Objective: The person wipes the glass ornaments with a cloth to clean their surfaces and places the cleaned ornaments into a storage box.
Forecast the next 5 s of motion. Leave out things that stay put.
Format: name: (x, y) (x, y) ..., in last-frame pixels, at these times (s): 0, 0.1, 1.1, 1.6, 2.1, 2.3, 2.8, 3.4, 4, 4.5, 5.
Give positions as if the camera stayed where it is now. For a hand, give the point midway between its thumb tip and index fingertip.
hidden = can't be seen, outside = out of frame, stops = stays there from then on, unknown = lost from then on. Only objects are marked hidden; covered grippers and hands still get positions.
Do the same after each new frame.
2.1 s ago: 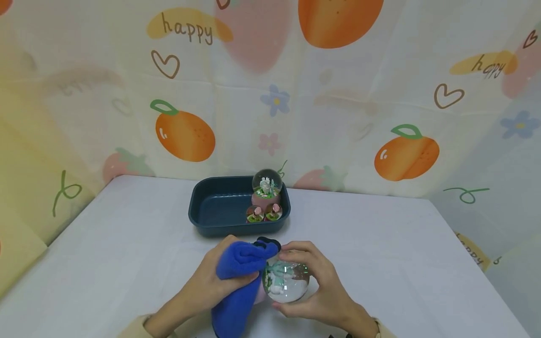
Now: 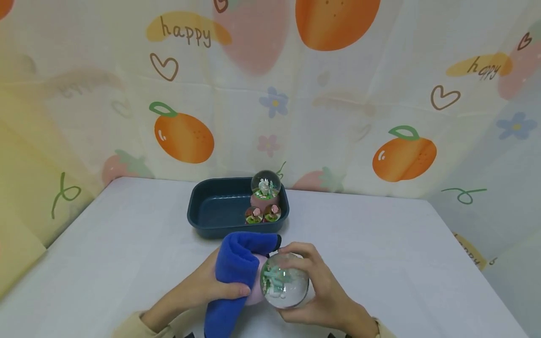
right hand: (273, 286) (274, 277) (271, 283) (269, 289) (267, 294) (270, 290) (273, 288) (273, 272) (271, 279) (267, 288) (270, 283)

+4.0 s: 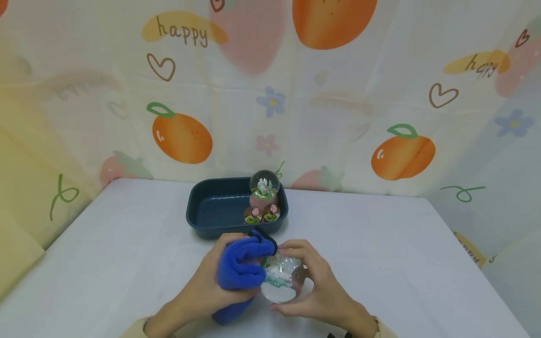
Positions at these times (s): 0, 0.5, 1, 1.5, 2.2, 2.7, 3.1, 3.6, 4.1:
blue cleaning cloth: (238, 271) (234, 276) (234, 278) (235, 276) (238, 276) (226, 279) (226, 281) (221, 279) (219, 271)
glass snow globe with pink base: (276, 276) (271, 283) (272, 277) (271, 272) (272, 280) (266, 292) (268, 292) (267, 293) (280, 266)
left hand: (249, 260) (246, 253) (246, 255) (247, 250) (250, 257) (241, 253) (240, 259) (233, 251) (230, 246)
right hand: (270, 279) (266, 288) (269, 283) (272, 270) (267, 284) (265, 304) (268, 308) (271, 306) (286, 275)

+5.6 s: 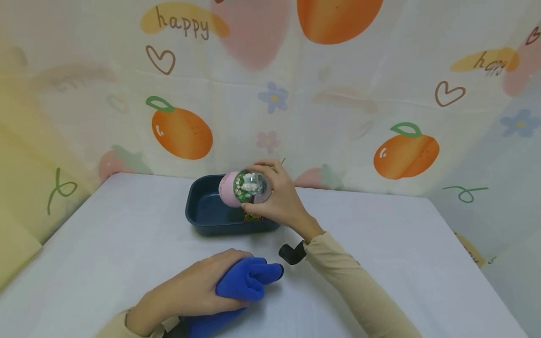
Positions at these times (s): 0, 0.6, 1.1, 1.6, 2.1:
blue cleaning cloth: (239, 288) (244, 298) (246, 300) (257, 307) (291, 324)
glass snow globe with pink base: (244, 188) (228, 197) stops
left hand: (249, 278) (253, 291) (254, 295) (263, 303) (293, 324)
right hand: (241, 188) (220, 193) (214, 191) (225, 189) (245, 190)

